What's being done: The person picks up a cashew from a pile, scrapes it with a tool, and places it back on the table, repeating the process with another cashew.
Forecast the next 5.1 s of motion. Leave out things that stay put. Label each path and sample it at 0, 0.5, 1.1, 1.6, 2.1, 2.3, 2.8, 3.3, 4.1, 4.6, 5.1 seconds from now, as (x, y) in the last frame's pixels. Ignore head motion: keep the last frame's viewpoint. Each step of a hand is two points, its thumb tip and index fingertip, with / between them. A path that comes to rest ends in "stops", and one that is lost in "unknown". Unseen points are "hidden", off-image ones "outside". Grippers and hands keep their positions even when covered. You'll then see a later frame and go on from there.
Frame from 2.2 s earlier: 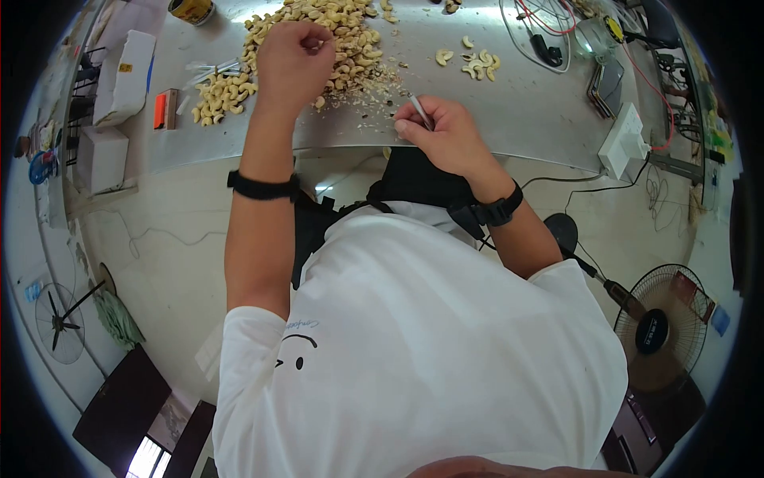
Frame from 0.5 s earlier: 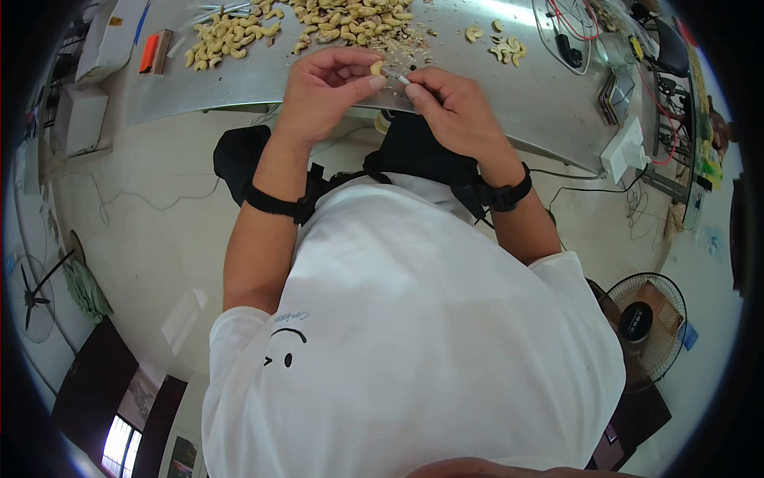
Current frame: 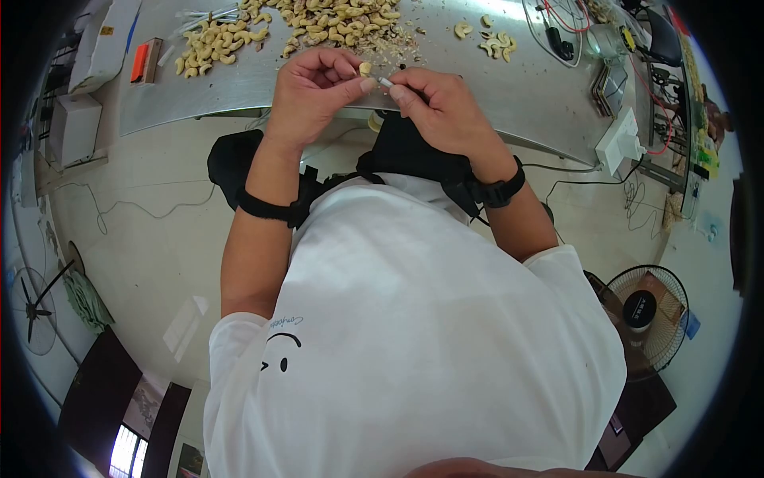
small metal scraping knife: (388, 84) (385, 81) (392, 70) (392, 66) (383, 76) (390, 68) (389, 73) (385, 77) (382, 77) (382, 71) (385, 65)
right hand: (394, 92)/(389, 88) (393, 89)/(388, 85) (398, 80)/(395, 79) (398, 78)/(394, 72) (390, 84)/(387, 78) (395, 79)/(392, 73) (395, 82)/(393, 80) (394, 85)/(392, 86) (390, 86)/(387, 83) (389, 82)/(387, 79) (391, 76)/(388, 72)

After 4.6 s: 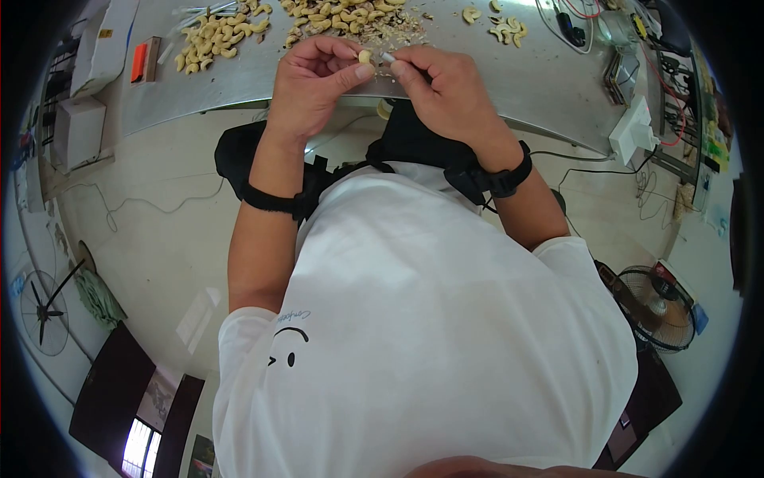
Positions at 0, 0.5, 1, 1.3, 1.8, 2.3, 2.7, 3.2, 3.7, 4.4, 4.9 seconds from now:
small metal scraping knife: (389, 59) (392, 52) (386, 58) (386, 60) (396, 54) (395, 58) (410, 50) (408, 53) (405, 56) (409, 66) (407, 64)
pale cashew nut: (364, 56) (362, 54) (363, 49) (361, 50) (368, 55) (369, 55) (354, 50) (364, 48) (373, 46) (384, 56) (386, 57)
left hand: (360, 68)/(349, 54) (359, 67)/(348, 50) (362, 62)/(351, 44) (363, 65)/(347, 52) (368, 70)/(353, 59) (369, 70)/(357, 60) (346, 61)/(336, 51) (304, 29)/(285, 13) (368, 53)/(372, 31) (392, 71)/(386, 43) (395, 71)/(377, 56)
right hand: (397, 70)/(395, 66) (399, 64)/(396, 59) (394, 66)/(394, 65) (395, 69)/(394, 66) (404, 65)/(402, 62) (404, 66)/(405, 67) (422, 55)/(417, 56) (455, 5)/(444, 11) (412, 66)/(409, 64) (417, 75)/(412, 74) (417, 73)/(415, 72)

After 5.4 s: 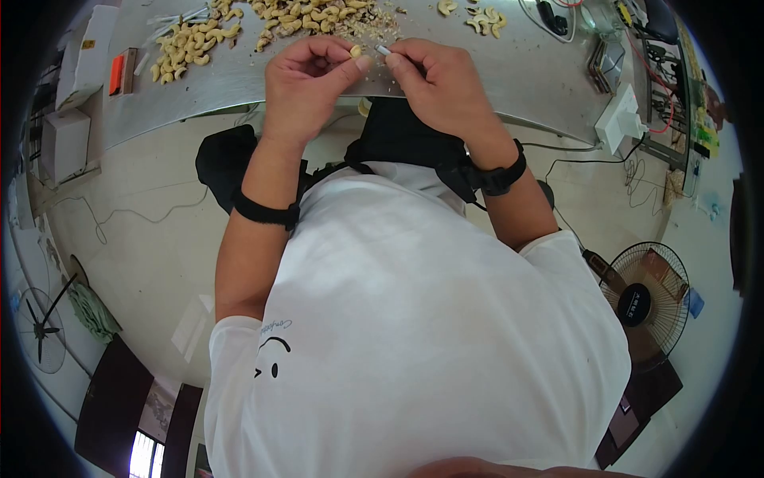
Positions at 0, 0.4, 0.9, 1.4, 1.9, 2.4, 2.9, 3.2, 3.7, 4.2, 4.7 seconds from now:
small metal scraping knife: (384, 51) (382, 61) (380, 60) (380, 61) (380, 57) (380, 59) (385, 45) (376, 52) (381, 62) (385, 67) (391, 51)
left hand: (362, 62)/(352, 56) (364, 64)/(354, 56) (364, 65)/(354, 53) (362, 66)/(352, 57) (362, 62)/(350, 51) (361, 64)/(347, 53) (339, 53)/(344, 30) (334, 50)/(341, 32) (360, 67)/(355, 30) (369, 71)/(353, 39) (368, 67)/(354, 42)
right hand: (392, 62)/(390, 61) (391, 69)/(389, 68) (390, 67)/(389, 66) (390, 69)/(388, 68) (390, 65)/(387, 63) (391, 69)/(389, 66) (392, 55)/(391, 49) (384, 63)/(383, 55) (391, 71)/(389, 70) (394, 75)/(393, 79) (397, 63)/(397, 61)

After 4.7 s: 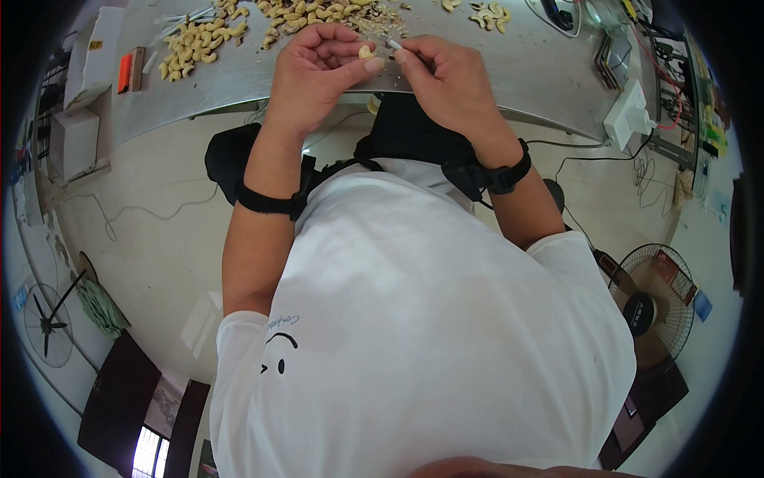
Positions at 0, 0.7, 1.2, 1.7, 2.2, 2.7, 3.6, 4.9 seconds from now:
small metal scraping knife: (395, 45) (396, 45) (386, 59) (388, 59) (392, 50) (390, 54) (395, 60) (389, 56)
left hand: (373, 62)/(358, 37) (373, 63)/(358, 39) (370, 65)/(360, 35) (368, 59)/(360, 34) (356, 59)/(348, 35) (352, 56)/(354, 45) (368, 62)/(359, 48) (363, 56)/(356, 43)

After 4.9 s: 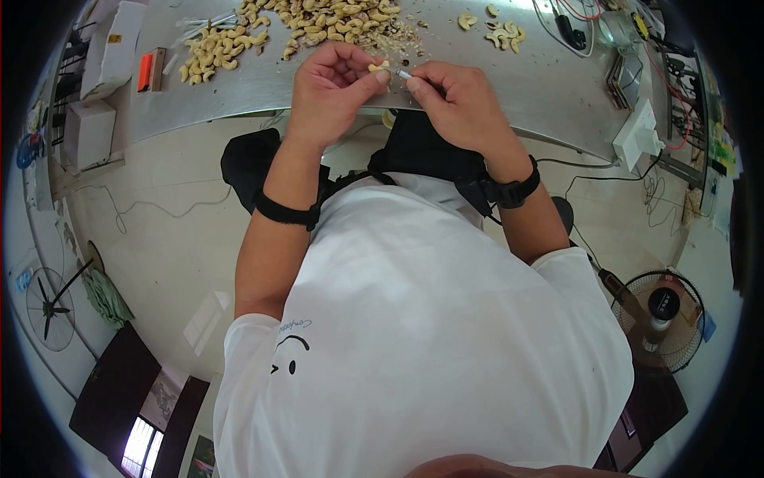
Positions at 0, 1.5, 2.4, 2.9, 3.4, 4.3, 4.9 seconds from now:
small metal scraping knife: (406, 75) (407, 66) (411, 66) (416, 57) (423, 66) (405, 73) (399, 76)
pale cashew nut: (380, 67) (378, 66) (379, 69) (380, 67) (382, 65) (361, 59) (357, 62)
left hand: (381, 73)/(374, 61) (372, 69)/(370, 57) (380, 73)/(368, 65) (378, 73)/(374, 68) (385, 73)/(386, 61) (362, 64)/(364, 42) (369, 77)/(364, 47)
right hand: (414, 82)/(413, 83) (411, 76)/(410, 77) (417, 77)/(418, 79) (417, 67)/(419, 64) (421, 77)/(422, 68) (403, 87)/(401, 76) (399, 89)/(394, 83)

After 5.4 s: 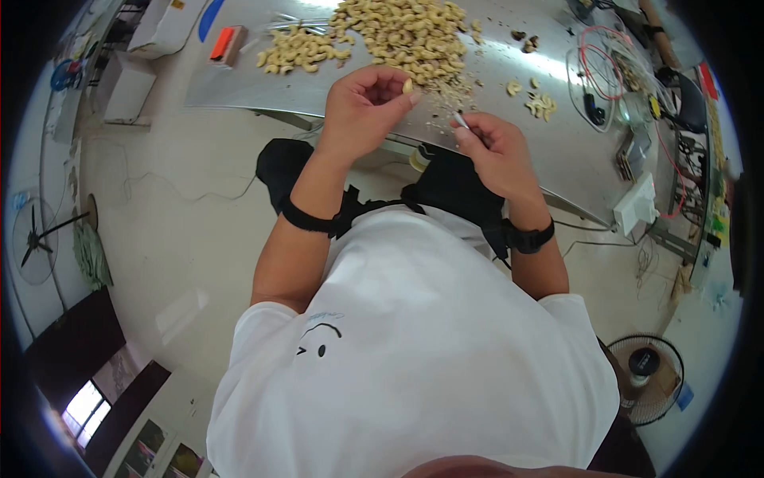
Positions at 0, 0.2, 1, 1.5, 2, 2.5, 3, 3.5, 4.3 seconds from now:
small metal scraping knife: (461, 122) (463, 128) (469, 128) (472, 129) (475, 129) (473, 123) (470, 121) (458, 125) (456, 125)
pale cashew nut: (408, 86) (338, 56) hidden hidden hidden hidden hidden hidden hidden
left hand: (412, 96)/(406, 78) (343, 67)/(335, 55) (331, 31)/(335, 19) (342, 28)/(348, 20) (364, 34)/(362, 30) (442, 117)/(443, 104) (443, 119)/(446, 98) (441, 121)/(441, 99) (443, 120)/(433, 99)
right hand: (459, 132)/(454, 124) (460, 137)/(454, 133) (466, 138)/(461, 135) (467, 139)/(461, 135) (468, 137)/(466, 137) (470, 126)/(460, 135) (476, 129)/(468, 131) (463, 130)/(459, 134) (463, 128)/(456, 138)

